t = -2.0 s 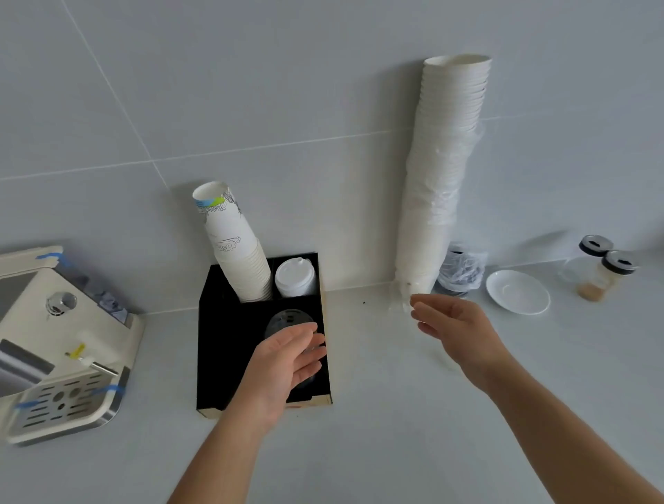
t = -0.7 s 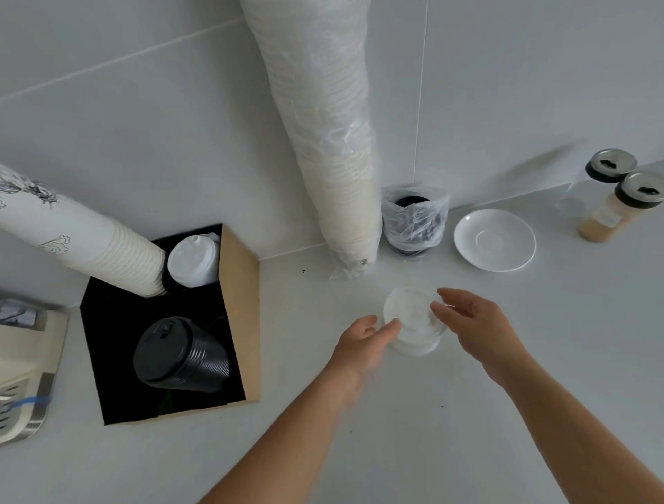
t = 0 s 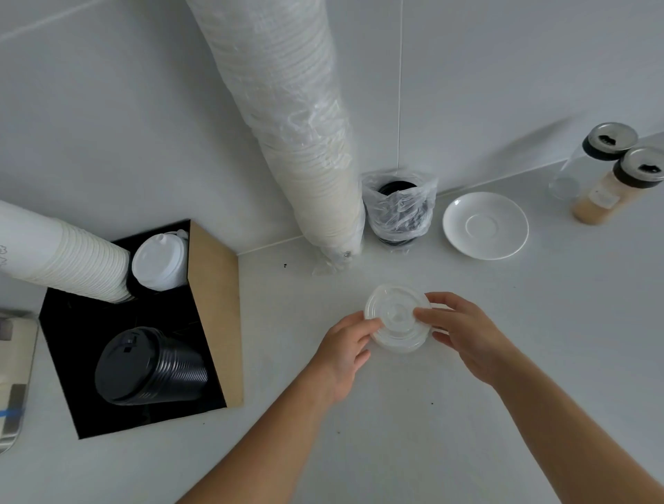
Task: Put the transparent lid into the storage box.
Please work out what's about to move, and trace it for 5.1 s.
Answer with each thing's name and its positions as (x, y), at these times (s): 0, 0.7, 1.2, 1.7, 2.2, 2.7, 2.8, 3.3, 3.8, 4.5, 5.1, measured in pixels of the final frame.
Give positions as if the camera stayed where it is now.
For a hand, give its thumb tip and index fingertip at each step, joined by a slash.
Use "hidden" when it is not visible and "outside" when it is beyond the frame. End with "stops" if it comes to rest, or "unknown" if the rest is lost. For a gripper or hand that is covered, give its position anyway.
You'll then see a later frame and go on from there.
stack of transparent plastic lids: (397, 317) (349, 377) (223, 474) outside (10, 468) (53, 411) (61, 407) (95, 390) (84, 401) (60, 410) (86, 395)
left hand: (381, 322)/(383, 312) (329, 399)/(332, 369) outside/(216, 445) outside/(89, 486) outside/(28, 460) (49, 428)/(66, 422) (56, 422)/(80, 415) (77, 405)/(109, 396) (74, 420)/(67, 435) (43, 437)/(58, 422) (68, 407)/(84, 372)
right hand: (413, 313)/(415, 301) (371, 374)/(366, 350) (238, 476)/(252, 428) outside/(104, 480) (35, 445)/(31, 435) (63, 388)/(62, 376) (70, 385)/(65, 375) (99, 372)/(112, 367) (93, 379)/(111, 359) (86, 425)/(82, 391) (99, 419)/(90, 401)

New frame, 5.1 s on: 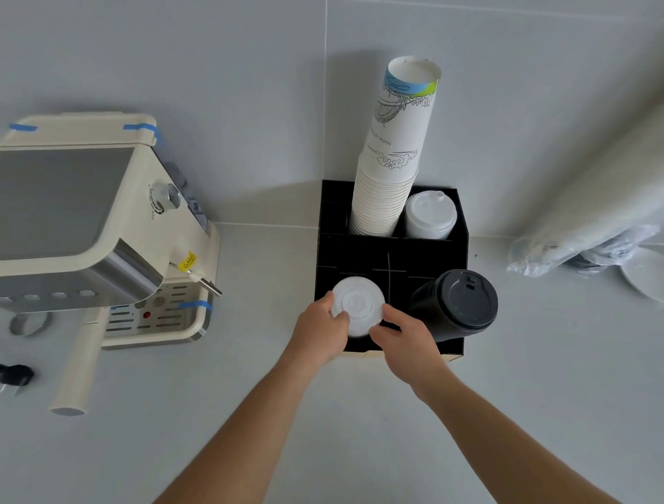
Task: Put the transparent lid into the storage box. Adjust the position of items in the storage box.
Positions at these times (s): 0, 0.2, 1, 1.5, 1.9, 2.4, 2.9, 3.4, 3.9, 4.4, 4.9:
stack of black cup lids: (456, 304) (456, 304) (456, 304) (456, 304) (456, 304) (456, 304) (454, 306) (434, 291) (425, 289) (433, 291) (450, 296)
left hand: (342, 311)/(335, 287) (346, 310)/(339, 285) (338, 328)/(336, 297) (345, 325)/(329, 284) (353, 343)/(335, 315) (412, 341)/(400, 319) (459, 303)/(437, 280) (436, 280)/(427, 273) (416, 278)/(402, 269) (432, 283)/(435, 279) (455, 288)/(448, 282)
right hand: (376, 330)/(362, 312) (373, 322)/(374, 300) (372, 320)/(375, 293) (375, 322)/(379, 291) (406, 350)/(402, 319) (512, 341)/(508, 333) (482, 295)/(470, 276) (455, 267)/(441, 258) (449, 265)/(436, 249) (451, 272)/(451, 264) (476, 277)/(465, 263)

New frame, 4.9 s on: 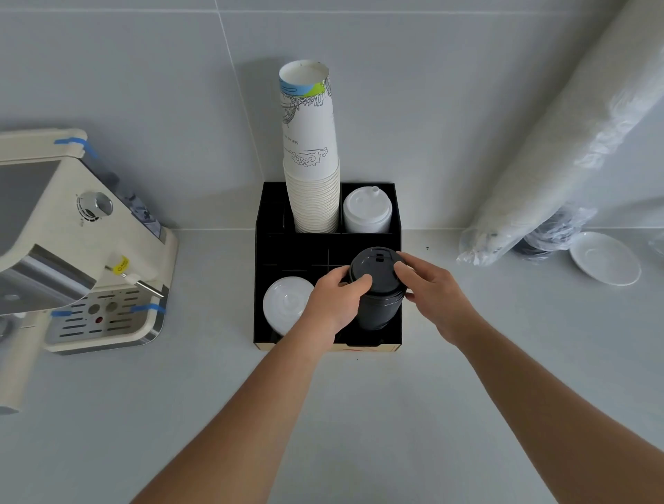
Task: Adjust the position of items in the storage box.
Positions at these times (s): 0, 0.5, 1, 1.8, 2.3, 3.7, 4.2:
left hand: (373, 277)/(373, 273) (370, 275)/(360, 275) (373, 272)/(362, 272) (339, 275)/(339, 277) (330, 236)/(332, 236) (363, 223)/(365, 214) (359, 217)/(365, 213)
right hand: (394, 266)/(384, 253) (396, 265)/(386, 255) (400, 267)/(389, 257) (430, 264)/(426, 252) (430, 221)/(424, 216) (380, 224)/(382, 210) (378, 222)/(381, 208)

